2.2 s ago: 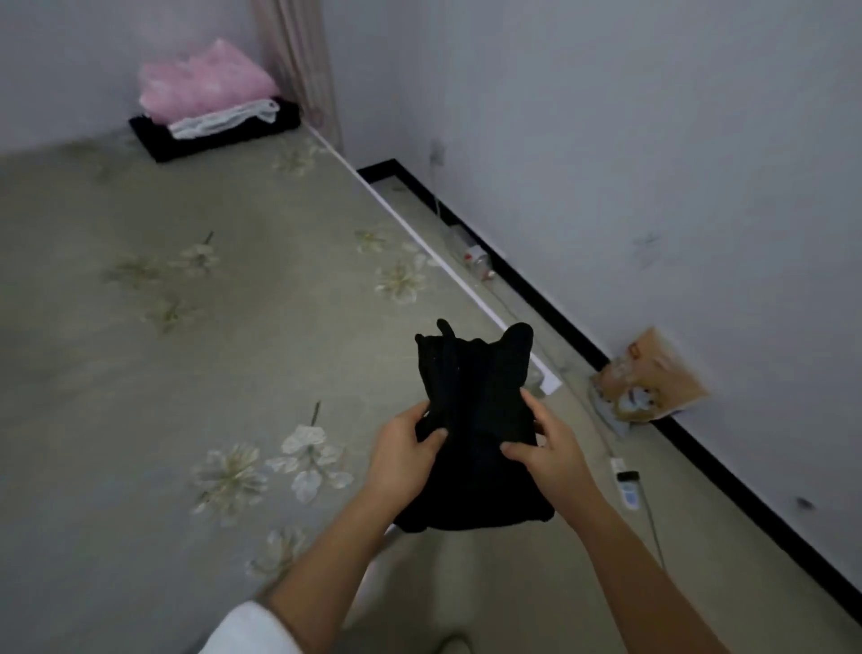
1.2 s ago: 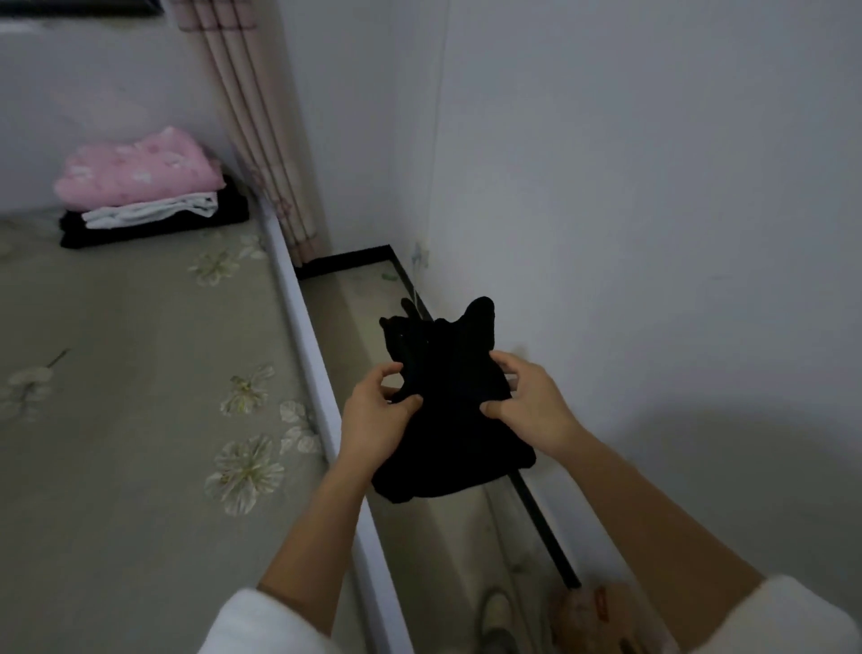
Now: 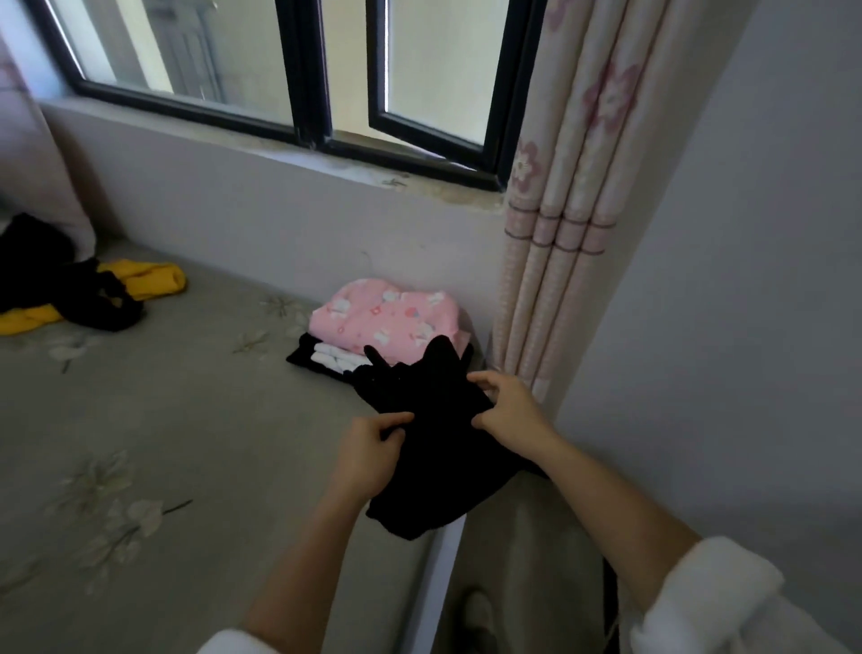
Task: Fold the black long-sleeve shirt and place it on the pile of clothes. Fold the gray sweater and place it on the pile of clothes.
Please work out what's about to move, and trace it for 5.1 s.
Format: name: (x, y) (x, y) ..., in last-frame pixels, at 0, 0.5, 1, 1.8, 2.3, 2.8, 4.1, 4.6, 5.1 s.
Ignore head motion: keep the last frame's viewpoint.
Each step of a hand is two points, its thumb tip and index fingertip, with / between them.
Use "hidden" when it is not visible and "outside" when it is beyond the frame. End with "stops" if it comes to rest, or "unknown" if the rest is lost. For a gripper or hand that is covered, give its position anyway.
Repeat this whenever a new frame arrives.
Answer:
black long-sleeve shirt: (438, 438) (392, 277) (391, 302) (378, 315) stops
left hand: (397, 429)/(412, 413) (373, 289)/(373, 275) (407, 329)/(384, 321) (407, 340)/(369, 321) (378, 346)/(351, 334) outside unknown
right hand: (474, 423)/(463, 376) (417, 260)/(396, 244) (409, 306)/(403, 284) (416, 324)/(414, 302) (399, 323)/(392, 310) outside/(196, 627) unknown

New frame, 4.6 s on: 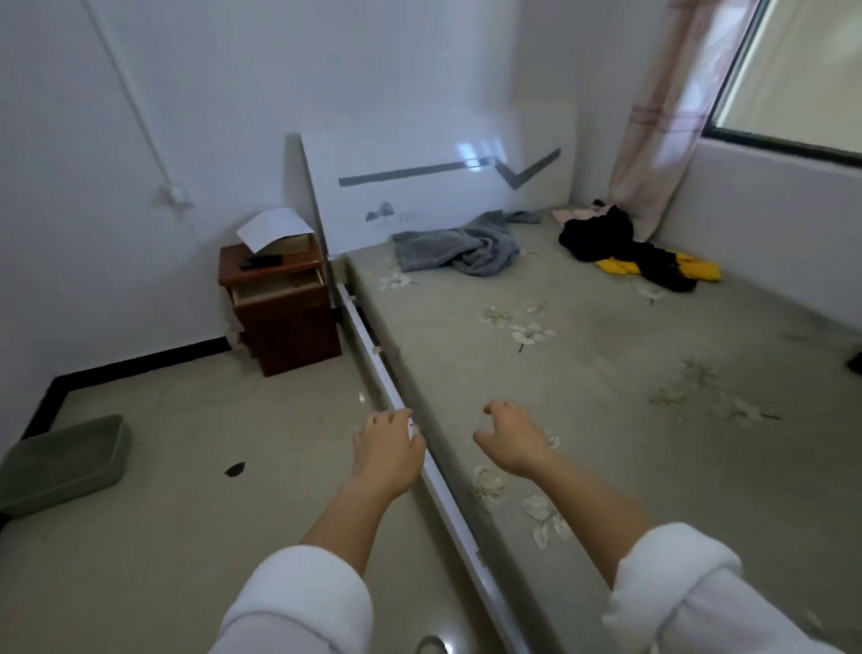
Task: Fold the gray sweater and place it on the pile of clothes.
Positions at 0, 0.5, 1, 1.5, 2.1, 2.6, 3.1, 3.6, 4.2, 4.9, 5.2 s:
gray knit hooded sweater: (465, 247) (465, 247) (465, 247) (465, 247) (459, 260) (465, 285) (474, 307) (467, 314) (447, 301) (446, 321) (469, 296)
left hand: (414, 431)/(407, 408) (395, 263)/(393, 254) (429, 233)/(431, 231) (458, 256)/(462, 239) (439, 261)/(438, 259) (452, 284)/(462, 295) (524, 293)/(525, 292) (487, 303)/(508, 285) (451, 268)/(446, 267) (459, 284)/(449, 292) (477, 228)/(475, 234)
right hand: (475, 431)/(487, 409) (447, 275)/(460, 271) (460, 243)/(471, 246) (478, 264)/(492, 270) (489, 272)/(488, 270) (498, 278)/(499, 281) (472, 316)/(471, 308) (503, 317)/(496, 320) (462, 271)/(462, 268) (477, 341)/(497, 342) (539, 288)/(532, 292)

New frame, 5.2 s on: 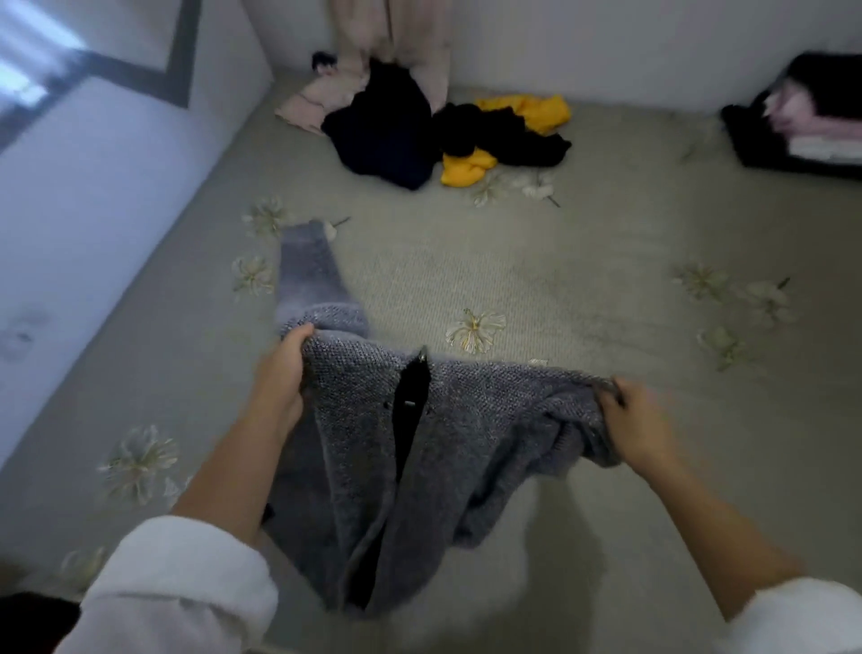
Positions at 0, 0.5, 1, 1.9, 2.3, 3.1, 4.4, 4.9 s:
gray knit hooded sweater: (418, 452) (547, 275) (588, 192) (514, 356) (510, 360) (506, 359) (509, 394) (511, 362)
left hand: (314, 325)/(317, 336) outside/(241, 1) outside (409, 454)/(402, 463) (428, 533)/(417, 495) (435, 435)/(446, 444) (456, 526)/(434, 492) (491, 402)/(476, 360)
right hand: (601, 386)/(603, 407) outside outside (661, 457)/(663, 470) (572, 531)/(571, 534) (559, 469)/(563, 456) (566, 544)/(548, 548) (560, 419)/(560, 407)

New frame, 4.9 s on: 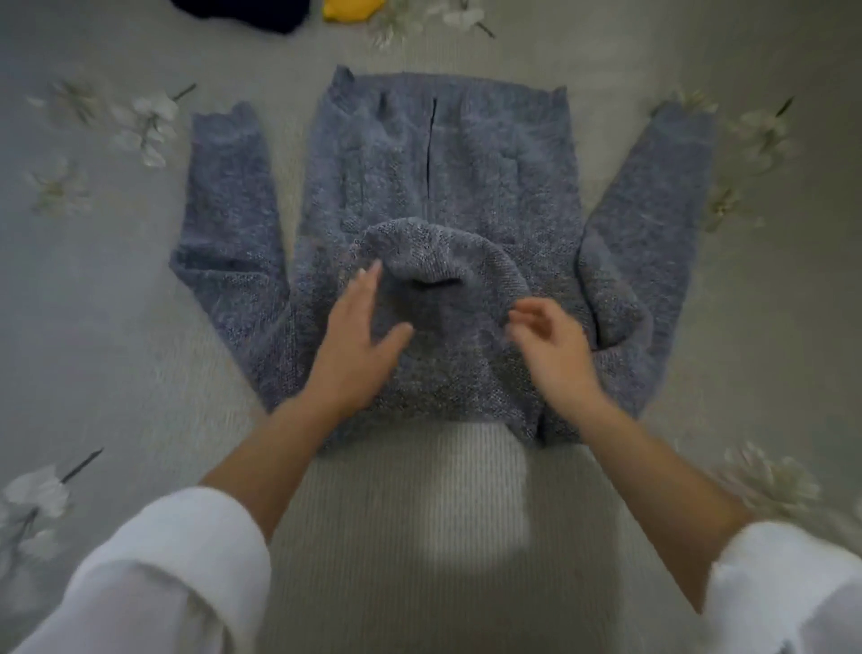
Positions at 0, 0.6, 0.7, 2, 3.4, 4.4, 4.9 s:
gray knit hooded sweater: (438, 256) (439, 249) (440, 251) (446, 319) (502, 291) (448, 325) (430, 319)
left hand: (406, 314)/(376, 255) (382, 411)/(397, 350) (376, 391)/(394, 342) (439, 357)/(432, 330) (607, 315)/(597, 311) (386, 213)/(375, 175) (370, 247)/(355, 236)
right hand: (508, 323)/(509, 308) (503, 413)/(491, 356) (497, 406)/(484, 356) (571, 297)/(566, 280) (590, 406)/(572, 354) (531, 410)/(541, 391) (468, 409)/(463, 379)

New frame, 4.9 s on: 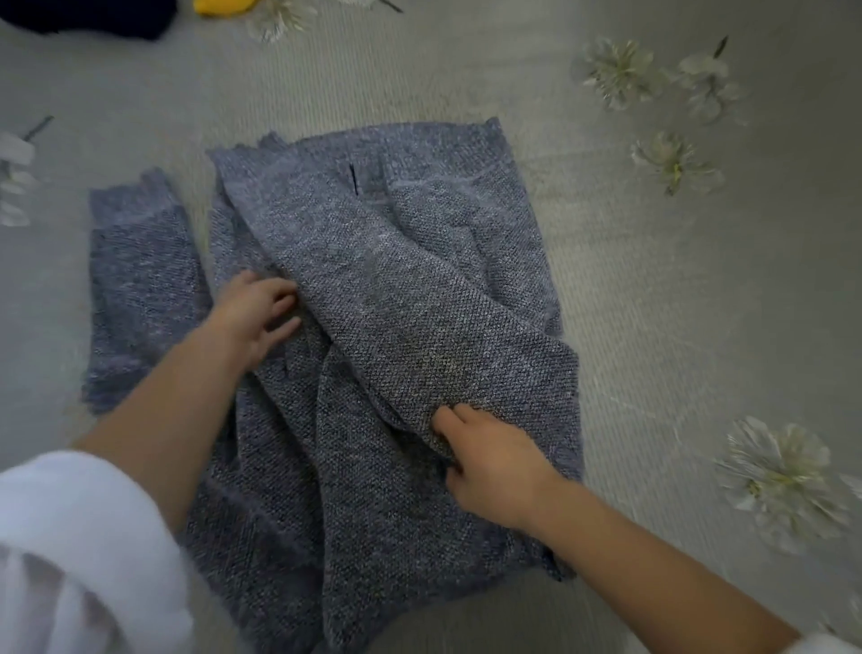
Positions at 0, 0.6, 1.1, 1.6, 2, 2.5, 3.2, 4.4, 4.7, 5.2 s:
gray knit hooded sweater: (384, 357) (382, 387) (407, 380) (400, 380) (384, 388) (373, 379) (360, 382) (370, 385) (379, 382) (366, 390)
left hand: (296, 285)/(279, 272) (542, 509)/(519, 582) (617, 589)/(591, 628) (575, 596)/(578, 534) (282, 510)/(269, 467) (102, 445)/(122, 447) (21, 446)/(48, 440) (257, 490)/(222, 436) (322, 535)/(328, 450) (338, 523)/(333, 405)
right hand: (446, 459)/(434, 424) (588, 368)/(584, 334) (589, 360)/(601, 378) (535, 424)/(524, 370) (402, 415)/(388, 382) (294, 518)/(263, 460) (277, 506)/(279, 465) (306, 274)/(353, 243) (332, 304)/(379, 299) (380, 102)/(369, 103)

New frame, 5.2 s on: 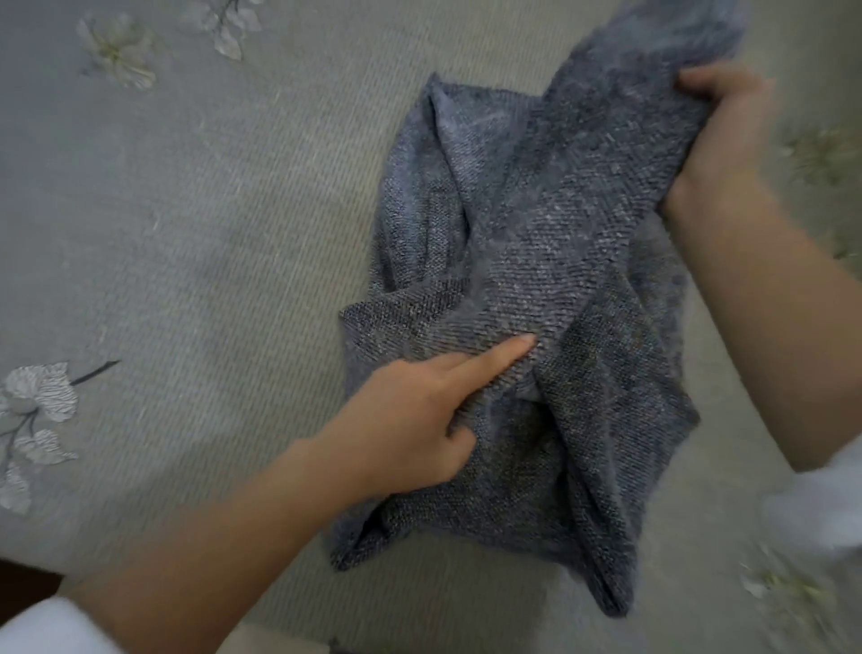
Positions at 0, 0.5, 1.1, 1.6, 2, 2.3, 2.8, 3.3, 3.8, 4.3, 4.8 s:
gray knit hooded sweater: (519, 330) (520, 328) (518, 328) (518, 328) (533, 380) (540, 583) (550, 466) (537, 380) (531, 386) (531, 389) (568, 417)
left hand: (468, 424)/(529, 326) (424, 357)/(397, 344) (454, 416)/(442, 355) (422, 501)/(461, 451) (420, 515)/(442, 509) outside (467, 329)/(465, 331) (486, 198)/(501, 176) (501, 363)/(479, 300) (447, 343)/(379, 279) (479, 388)/(458, 326)
right hand: (663, 87)/(650, 84) (610, 245)/(627, 255) (618, 333)/(639, 302) (555, 551)/(594, 481) (627, 601)/(621, 566) outside (703, 404)/(703, 375) (675, 269)/(687, 250) (595, 376)/(611, 334) (645, 405)/(668, 416) (664, 443)/(691, 447)

